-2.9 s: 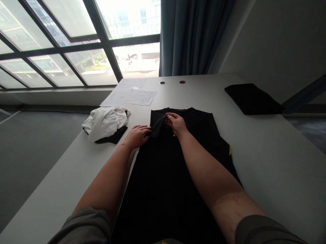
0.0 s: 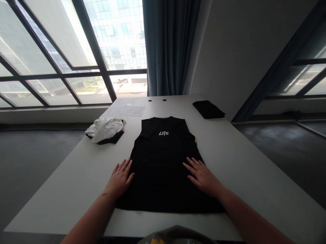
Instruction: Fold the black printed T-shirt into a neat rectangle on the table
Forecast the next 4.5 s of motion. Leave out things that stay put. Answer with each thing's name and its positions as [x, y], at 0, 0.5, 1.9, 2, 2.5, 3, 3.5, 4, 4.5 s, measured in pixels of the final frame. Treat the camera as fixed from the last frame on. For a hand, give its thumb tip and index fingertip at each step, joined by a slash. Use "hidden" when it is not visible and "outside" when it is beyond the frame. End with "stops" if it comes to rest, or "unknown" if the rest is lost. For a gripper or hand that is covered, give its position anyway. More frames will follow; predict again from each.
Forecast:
black printed T-shirt: [164, 159] [164, 159] [167, 163] [167, 164] [167, 166] stops
left hand: [132, 173]/[132, 161] [130, 177]/[132, 165] [125, 188]/[124, 182] [125, 192]/[125, 185] [124, 202]/[123, 198] [131, 178]/[131, 172] [164, 160]/[163, 149] [169, 151]/[167, 143] [170, 151]/[168, 142]
right hand: [188, 176]/[183, 164] [191, 180]/[186, 167] [212, 188]/[208, 180] [213, 196]/[208, 189] [217, 206]/[218, 205] [208, 183]/[208, 177] [178, 163]/[179, 152] unknown

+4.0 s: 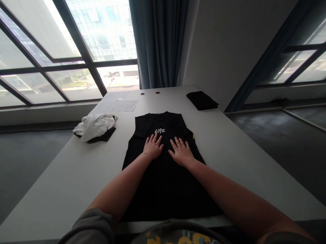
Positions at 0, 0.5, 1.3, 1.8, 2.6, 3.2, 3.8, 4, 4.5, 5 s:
black printed T-shirt: [164, 159] [164, 159] [164, 159] [164, 159] [159, 159] [166, 157] [172, 158] [172, 157] [171, 151] [170, 151]
left hand: [164, 145]/[161, 137] [165, 145]/[162, 136] [159, 151]/[158, 141] [122, 180]/[120, 179] [118, 197]/[119, 193] [134, 201]/[135, 198] [160, 180]/[160, 166] [159, 178]/[159, 163] [157, 167]/[157, 153] [164, 178]/[162, 160]

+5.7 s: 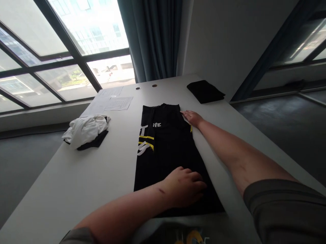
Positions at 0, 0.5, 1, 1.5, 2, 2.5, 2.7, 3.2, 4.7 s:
black printed T-shirt: [167, 150] [167, 152] [167, 152] [167, 152] [167, 152] [164, 152] [165, 152] [166, 151] [160, 153]
left hand: [202, 196]/[205, 186] [211, 193]/[216, 191] [216, 198]/[218, 196] [213, 202]/[216, 201] [208, 205]/[211, 200] [178, 209]/[182, 204] [169, 205]/[175, 204] [167, 196]/[169, 191] [151, 164]/[153, 154]
right hand: [185, 114]/[180, 112] [183, 110]/[179, 108] [179, 113]/[176, 110] [177, 116]/[177, 108] [175, 117]/[171, 103] [166, 114]/[162, 101] [160, 117]/[158, 105] [154, 113]/[156, 108] [156, 158]/[155, 147]

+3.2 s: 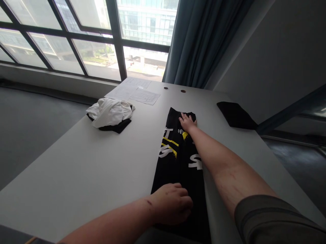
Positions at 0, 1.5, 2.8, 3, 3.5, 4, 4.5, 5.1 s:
left hand: [188, 214]/[190, 208] [171, 170]/[174, 161] [181, 137]/[178, 136] [182, 139]/[181, 137] [184, 154]/[186, 145] [180, 150]/[180, 145] [180, 139]/[176, 139] [182, 141]/[180, 139]
right hand: [179, 118]/[181, 113] [176, 167]/[176, 154] [181, 220]/[184, 213] [184, 228]/[187, 220] [184, 193]/[185, 195] [184, 137]/[181, 135] stops

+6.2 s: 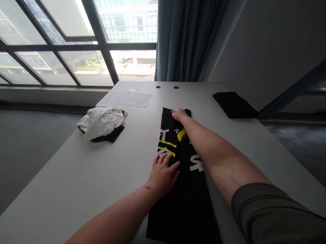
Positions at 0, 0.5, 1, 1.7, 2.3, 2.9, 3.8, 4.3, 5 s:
black printed T-shirt: [180, 163] [180, 160] [178, 159] [176, 159] [180, 165] [180, 169] [180, 177] [183, 187] [182, 171]
left hand: [179, 172]/[180, 163] [182, 177]/[182, 161] [172, 163]/[171, 150] [166, 140]/[164, 130] [169, 207]/[177, 185] [155, 216]/[167, 209] [147, 209]/[159, 201] [155, 220]/[167, 214] [160, 179]/[159, 175]
right hand: [174, 114]/[171, 113] [172, 115]/[172, 110] [173, 143]/[172, 133] [180, 146]/[180, 136] [185, 199]/[180, 177] [212, 224]/[197, 214] [210, 228]/[202, 225] outside/[211, 241] [205, 187]/[204, 185]

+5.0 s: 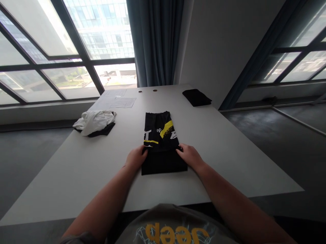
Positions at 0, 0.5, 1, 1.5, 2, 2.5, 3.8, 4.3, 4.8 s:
black printed T-shirt: [161, 143] [161, 143] [160, 143] [161, 143] [162, 143] [162, 143] [163, 156] [163, 152] [164, 151]
left hand: [146, 151]/[146, 150] [147, 147]/[146, 148] [147, 151]/[148, 143] [147, 159]/[145, 148] [143, 156]/[146, 147] [148, 154]/[148, 144] [151, 132]/[151, 127] [146, 120]/[147, 117] [148, 120]/[149, 116]
right hand: [178, 150]/[178, 149] [179, 148]/[179, 146] [166, 161]/[169, 148] [188, 156]/[187, 154] [185, 162]/[182, 155] [179, 157]/[178, 146] [173, 133]/[172, 128] [167, 122]/[166, 117] [168, 116]/[165, 113]

